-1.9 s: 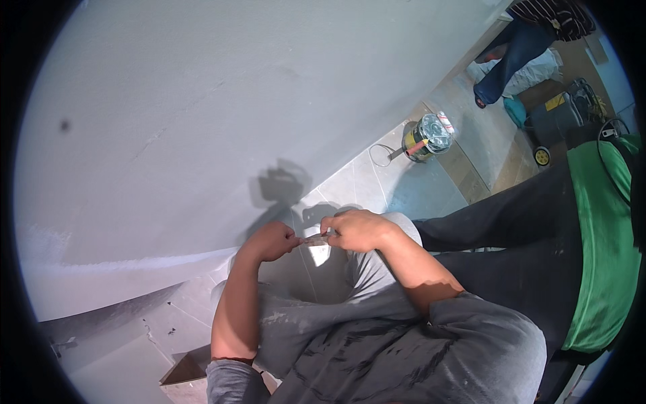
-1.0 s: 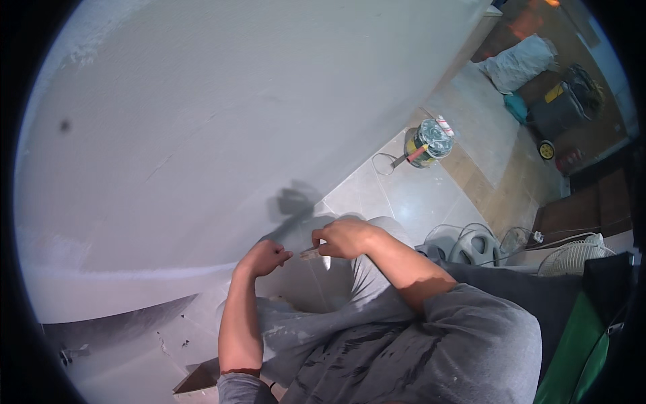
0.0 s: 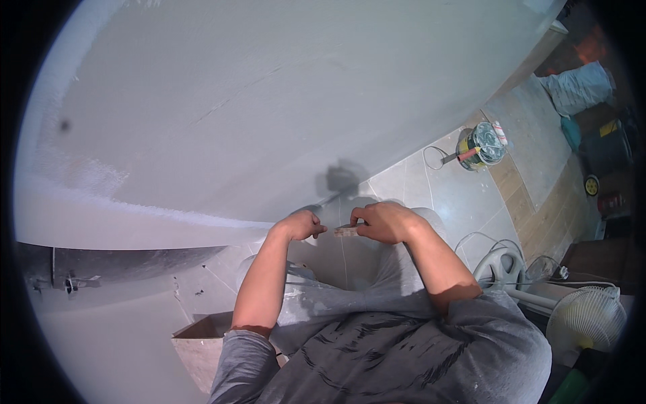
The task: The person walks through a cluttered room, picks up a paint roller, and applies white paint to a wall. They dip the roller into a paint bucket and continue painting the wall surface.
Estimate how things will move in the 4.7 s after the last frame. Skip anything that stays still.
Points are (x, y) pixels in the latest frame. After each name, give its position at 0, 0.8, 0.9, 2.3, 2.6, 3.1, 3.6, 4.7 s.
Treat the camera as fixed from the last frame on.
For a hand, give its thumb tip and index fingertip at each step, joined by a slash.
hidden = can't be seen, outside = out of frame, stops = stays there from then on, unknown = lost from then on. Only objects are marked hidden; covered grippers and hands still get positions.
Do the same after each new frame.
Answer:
small paint brush: (346, 231) (470, 212) (483, 199) (393, 198) (388, 188) (404, 173) hidden hidden
left hand: (326, 229)/(314, 236) (342, 213)/(336, 217) (346, 212)/(338, 216) (323, 214)/(330, 219) (322, 218)/(325, 221) (317, 191)/(320, 196) (367, 191)/(366, 196) (358, 194)/(360, 200)
right hand: (362, 230)/(359, 224) (508, 232)/(493, 216) (516, 225)/(501, 209) (406, 202)/(403, 199) (403, 194)/(398, 190) (419, 191)/(417, 175) unknown

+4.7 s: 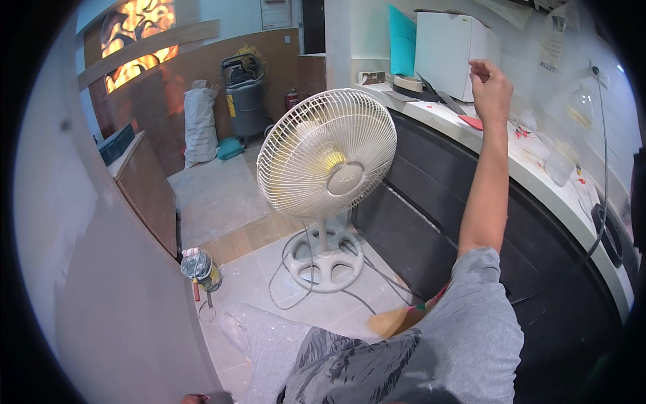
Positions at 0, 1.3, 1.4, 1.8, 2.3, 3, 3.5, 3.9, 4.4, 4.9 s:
mini paint roller with red and yellow handle: (194, 278) (194, 278) (194, 278) (194, 278) (194, 278) (224, 252) (220, 256) (209, 251) (203, 253) (225, 287)
paint can with yellow label: (204, 273) (204, 273) (204, 273) (204, 273) (204, 273) (204, 273) (204, 273) (202, 271) (199, 273) (234, 317)
paint-smeared round can lid: (196, 265) (196, 265) (196, 265) (196, 265) (196, 265) (196, 265) (196, 265) (194, 263) (192, 266) (229, 312)
left hand: (209, 382)/(214, 382) (206, 403)/outside outside (195, 400)/outside outside outside outside outside outside outside
right hand: (477, 73)/(473, 62) (203, 315)/(217, 302) (204, 310)/(216, 298) (246, 341)/(214, 317) (202, 285)/(208, 289) (220, 259)/(219, 262) (213, 268)/(216, 263) (204, 263)/(208, 259) (198, 265)/(200, 262) (234, 303)/(236, 302)

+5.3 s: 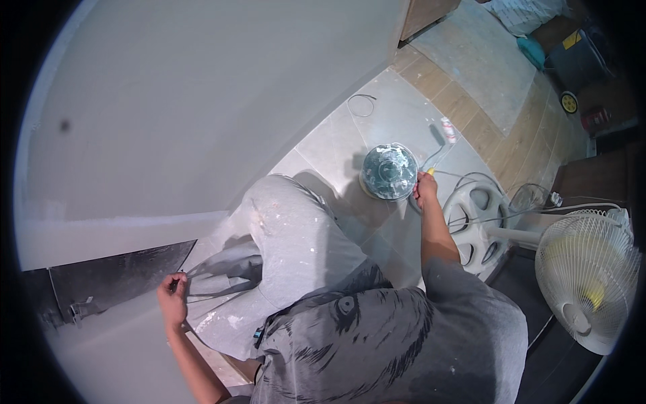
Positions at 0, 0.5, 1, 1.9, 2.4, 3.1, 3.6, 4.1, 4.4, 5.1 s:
mini paint roller with red and yellow handle: (432, 167) (433, 161) (428, 167) hidden hidden (455, 267) (416, 190) (398, 178) (401, 185) (400, 184)
left hand: (184, 278)/(184, 280) (192, 259)/(192, 258) (205, 239)/(209, 240) (231, 231)/(233, 231) (223, 232)/(222, 234) (202, 262)/(206, 260) (195, 289)/(195, 287) (200, 285)/(202, 286) stops

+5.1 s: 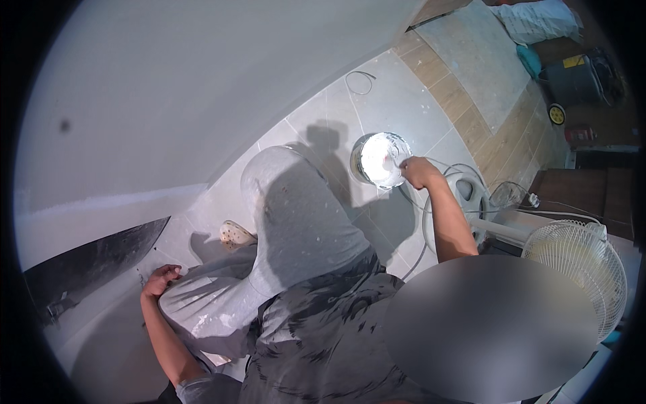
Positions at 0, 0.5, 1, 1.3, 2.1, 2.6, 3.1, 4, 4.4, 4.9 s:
mini paint roller with red and yellow handle: (398, 167) (399, 160) (396, 160) (399, 161) (435, 184) (242, 105) (119, 100) (199, 137) (225, 151) (231, 159)
left hand: (178, 269)/(180, 269) (178, 269)/(179, 268) (177, 266)/(178, 265) (179, 266)/(179, 265) (182, 262)/(184, 260) (183, 276)/(184, 274) (189, 286)/(191, 286) (200, 303)/(207, 305) stops
right hand: (410, 177)/(403, 169) (402, 167)/(401, 161) (398, 175)/(397, 169) (402, 170)/(402, 164) (454, 193)/(446, 202) (266, 130)/(257, 127) (129, 122)/(123, 122) (207, 154)/(206, 161) (234, 170)/(235, 177) (236, 168)/(238, 173)

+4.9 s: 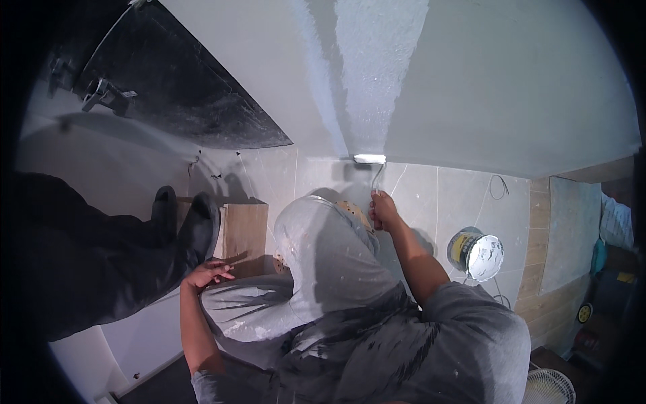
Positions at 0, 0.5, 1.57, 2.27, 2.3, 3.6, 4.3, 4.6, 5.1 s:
mini paint roller with red and yellow handle: (376, 179) (378, 178) (388, 2) (363, 149) (362, 156) (363, 170) (329, 47) outside (344, 151)
right hand: (373, 191)/(370, 196) (376, 191)/(374, 191) (371, 72)/(379, 27) (351, 193)/(355, 171) (350, 197)/(355, 176) (354, 199)/(359, 187) (319, 112)/(326, 69) (286, 44)/outside (332, 190)/(339, 167)

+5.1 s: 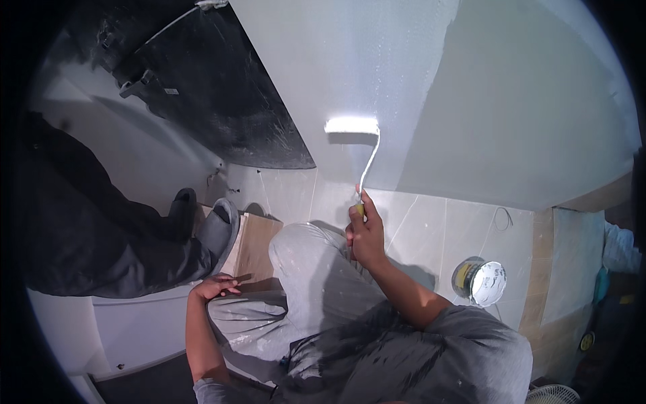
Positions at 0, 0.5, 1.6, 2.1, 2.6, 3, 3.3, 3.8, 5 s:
mini paint roller with red and yellow handle: (365, 174) (365, 198) (376, 203) (379, 203) (392, 205) (406, 171) (437, 99) (480, 19) (397, 203)
right hand: (352, 208)/(359, 189) (356, 214)/(355, 212) (370, 211)/(368, 215) (377, 212)/(375, 216) (388, 222)/(390, 214) (394, 210)/(402, 188) (423, 158)/(434, 118) (474, 71)/(476, 27) (394, 215)/(396, 208)

